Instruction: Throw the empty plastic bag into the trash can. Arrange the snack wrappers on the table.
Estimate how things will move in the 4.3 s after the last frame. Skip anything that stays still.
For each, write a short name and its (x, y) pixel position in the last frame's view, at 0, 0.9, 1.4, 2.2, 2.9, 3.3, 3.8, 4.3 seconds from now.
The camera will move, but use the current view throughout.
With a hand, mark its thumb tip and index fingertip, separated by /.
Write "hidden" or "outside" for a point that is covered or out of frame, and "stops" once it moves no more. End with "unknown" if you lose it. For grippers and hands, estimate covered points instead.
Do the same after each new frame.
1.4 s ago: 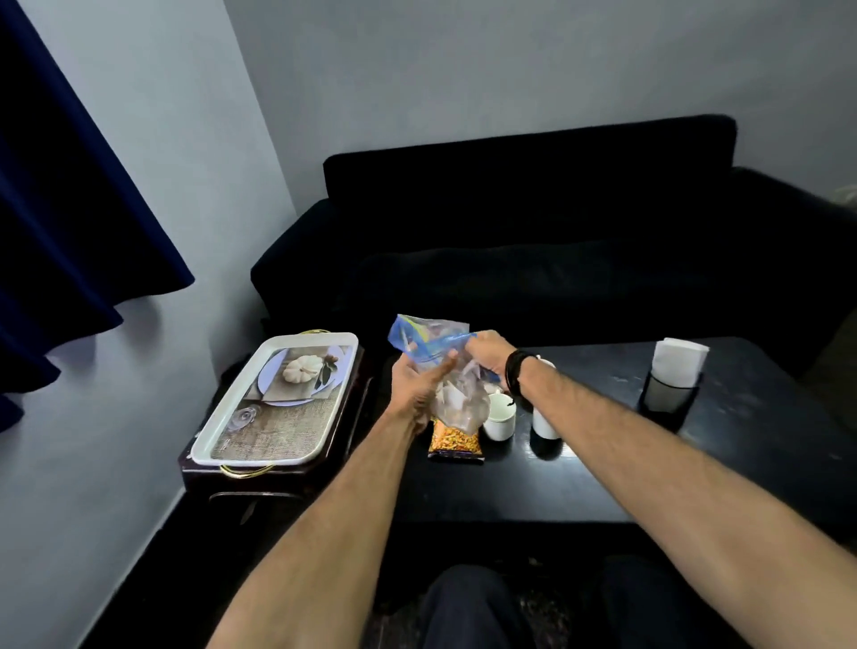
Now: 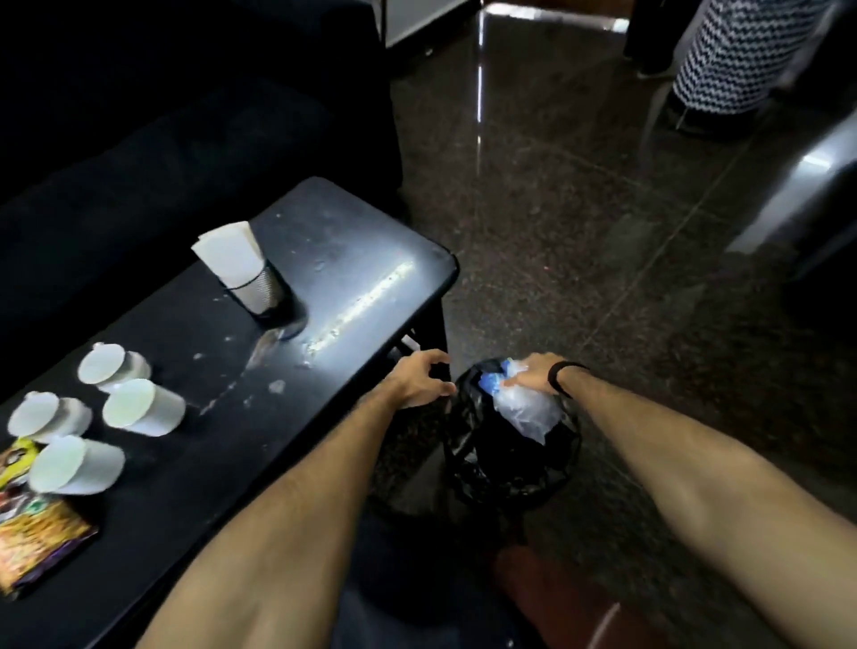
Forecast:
yellow snack packet: (13, 462) (13, 462) (13, 462) (13, 462) outside outside outside outside
orange and maroon snack mixture packet: (34, 533) (34, 533) (34, 533) (12, 559) (32, 562) (32, 562) (10, 567) (36, 528)
left hand: (453, 389)/(448, 361) (400, 381)/(401, 344) (109, 464)/(69, 424) outside outside outside outside outside
right hand: (496, 379)/(515, 373) (459, 299)/(468, 276) (131, 361)/(130, 309) (18, 602)/outside outside outside outside outside

